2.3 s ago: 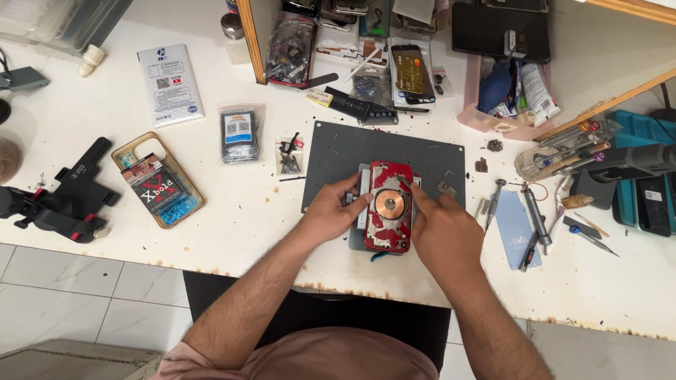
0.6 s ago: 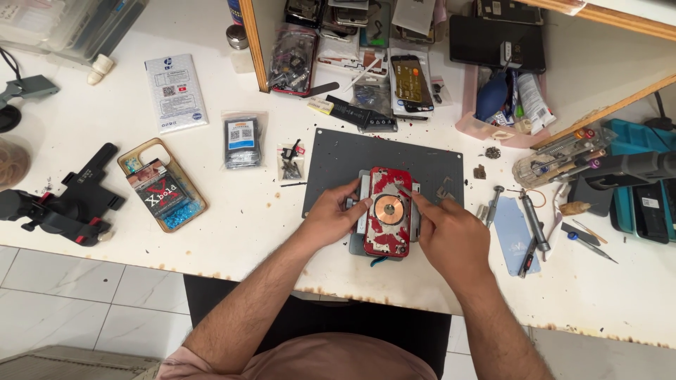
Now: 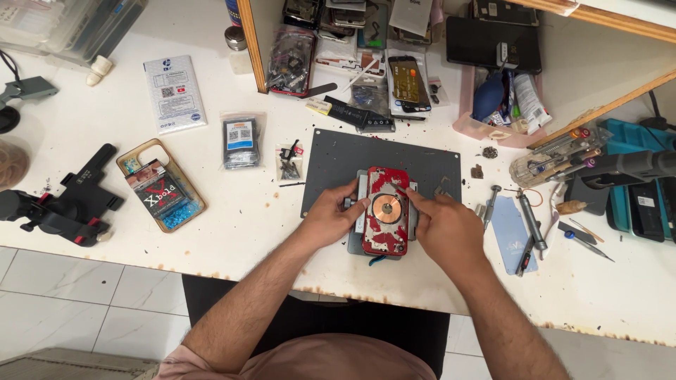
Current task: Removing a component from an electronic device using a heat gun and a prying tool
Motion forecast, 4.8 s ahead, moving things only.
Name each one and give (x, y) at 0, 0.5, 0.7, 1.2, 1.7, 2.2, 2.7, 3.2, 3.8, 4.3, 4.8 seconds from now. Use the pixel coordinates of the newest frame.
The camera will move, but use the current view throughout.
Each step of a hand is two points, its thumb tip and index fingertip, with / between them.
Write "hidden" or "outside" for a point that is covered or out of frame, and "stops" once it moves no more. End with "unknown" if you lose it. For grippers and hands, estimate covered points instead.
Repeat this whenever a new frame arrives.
thin metal prying tool: (401, 190) (400, 189) (398, 188) (401, 190) (399, 189) (402, 186) (402, 186) (402, 187) (413, 180) (415, 178) (410, 189)
right hand: (429, 212)/(410, 196) (427, 212)/(411, 193) (426, 212)/(408, 197) (427, 214)/(412, 198) (425, 216)/(408, 196) (424, 211)/(409, 191) (424, 211)/(410, 190) (424, 209)/(410, 190) (430, 200)/(421, 183) (431, 194)/(424, 182) (427, 210)/(420, 195)

